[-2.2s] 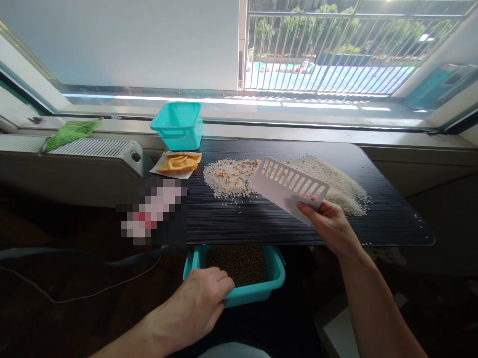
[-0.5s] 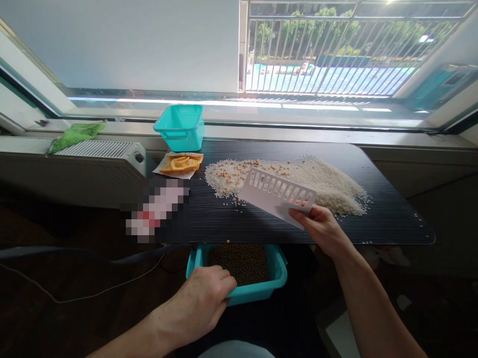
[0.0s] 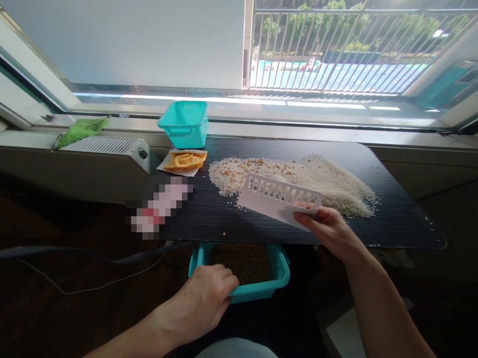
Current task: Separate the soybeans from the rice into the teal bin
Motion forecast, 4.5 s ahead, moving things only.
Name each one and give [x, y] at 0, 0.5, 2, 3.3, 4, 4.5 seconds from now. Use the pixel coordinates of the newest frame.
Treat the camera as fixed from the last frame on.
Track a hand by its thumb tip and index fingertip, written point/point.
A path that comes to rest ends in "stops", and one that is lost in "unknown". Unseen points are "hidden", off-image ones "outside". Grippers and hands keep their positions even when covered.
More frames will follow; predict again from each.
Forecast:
white slotted plastic scraper: [279, 200] [250, 210] [294, 188] [319, 203] [303, 188] [297, 181]
left hand: [221, 294]/[228, 301] [216, 293]/[223, 299] [226, 285]/[230, 296] stops
right hand: [291, 213]/[285, 208] [267, 220]/[260, 222] [306, 206]/[296, 197] [324, 223]/[317, 214] [310, 206]/[303, 202] [306, 197]/[299, 194]

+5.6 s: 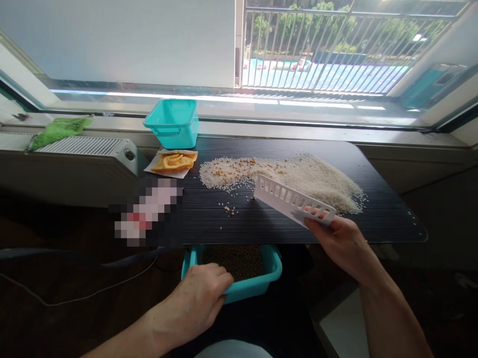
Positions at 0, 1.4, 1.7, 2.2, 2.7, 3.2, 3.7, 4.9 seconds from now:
white slotted plastic scraper: [293, 202] [255, 239] [269, 207] [267, 221] [236, 234] [281, 198] [272, 178] [279, 195]
left hand: [221, 290]/[223, 299] [209, 296]/[215, 302] [209, 296]/[215, 304] [211, 296]/[217, 303] [213, 296]/[221, 301] [214, 291]/[218, 302] stops
right hand: [304, 216]/[296, 211] [268, 236]/[257, 237] [278, 215]/[270, 212] [278, 225]/[269, 223] [258, 244]/[242, 238] [291, 214]/[281, 201] [282, 194]/[276, 197] [288, 208]/[279, 203]

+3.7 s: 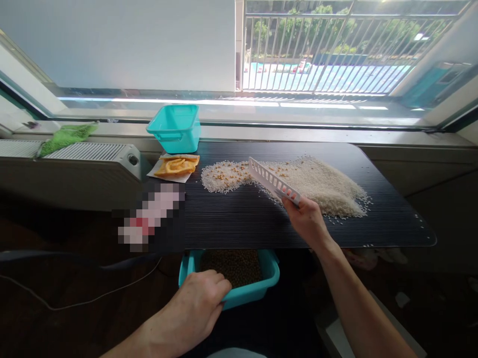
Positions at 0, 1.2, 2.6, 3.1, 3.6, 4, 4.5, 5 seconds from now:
white slotted plastic scraper: [273, 181] [280, 199] [278, 196] [273, 193] [275, 198] [279, 202] [268, 209] [264, 211]
right hand: [283, 197]/[277, 200] [290, 212]/[280, 207] [287, 211]/[280, 211] [282, 205]/[276, 204] [285, 209]/[278, 206] [289, 214]/[282, 213] [280, 219]/[270, 215] [275, 221]/[264, 215]

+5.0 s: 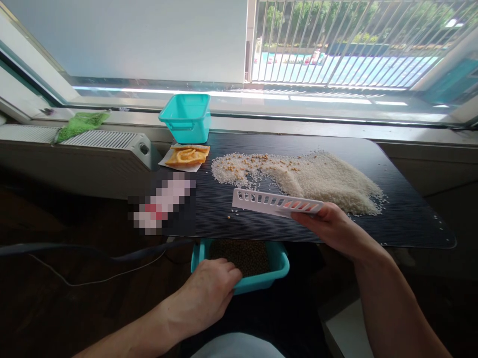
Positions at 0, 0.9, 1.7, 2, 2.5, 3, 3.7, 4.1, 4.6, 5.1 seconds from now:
white slotted plastic scraper: [276, 204] [249, 210] [278, 180] [274, 181] [272, 190] [283, 229] [253, 193] [297, 175] [267, 177] [258, 188]
right hand: [288, 214]/[276, 208] [270, 225]/[252, 219] [289, 193]/[282, 197] [285, 193]/[276, 197] [284, 196]/[273, 192] [297, 230]/[285, 227] [273, 211]/[260, 198] [301, 193]/[296, 194] [280, 187]/[275, 194] [272, 191]/[261, 188]

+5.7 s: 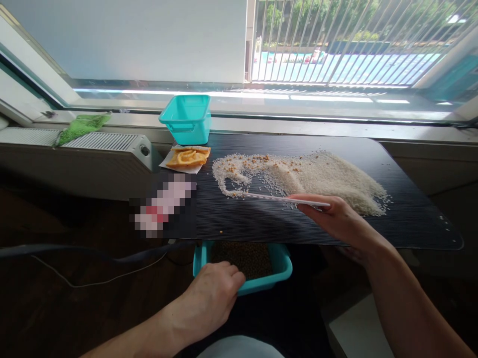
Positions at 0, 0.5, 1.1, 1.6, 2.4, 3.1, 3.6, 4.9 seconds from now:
white slotted plastic scraper: [279, 199] [292, 200] [273, 192] [289, 198] [259, 232] [213, 244] [189, 231] [300, 211]
teal bin with soybeans: [243, 266] [243, 264] [243, 264] [243, 265] [242, 266] [201, 266] [182, 267] [237, 277]
left hand: [230, 289]/[235, 297] [231, 287]/[236, 296] [230, 287]/[236, 294] [231, 285]/[236, 293] [229, 288]/[235, 295] [188, 291]/[196, 298] [170, 292]/[177, 299] [225, 301]/[226, 311]
right hand: [295, 203]/[285, 199] [302, 205]/[293, 201] [286, 198]/[277, 195] [300, 204]/[291, 200] [272, 229]/[261, 227] [240, 236]/[221, 236] [217, 229]/[199, 228] [313, 216]/[298, 210]

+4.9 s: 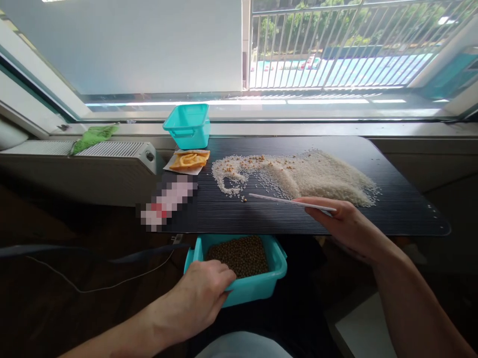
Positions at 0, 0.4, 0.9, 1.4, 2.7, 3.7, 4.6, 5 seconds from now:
white slotted plastic scraper: [291, 203] [286, 233] [215, 209] [275, 185] [272, 185] [289, 235] [252, 198] [278, 232]
teal bin with soybeans: [236, 266] [238, 264] [239, 265] [241, 262] stops
left hand: [225, 288]/[226, 297] [225, 286]/[229, 294] [225, 290]/[236, 295] [228, 284]/[235, 294] [229, 281]/[237, 291] stops
right hand: [302, 206]/[290, 203] [301, 235]/[286, 231] [238, 221]/[220, 211] [287, 202]/[277, 190] [288, 192]/[278, 189] [300, 239]/[287, 232] [269, 202]/[258, 200] [287, 224]/[274, 223]

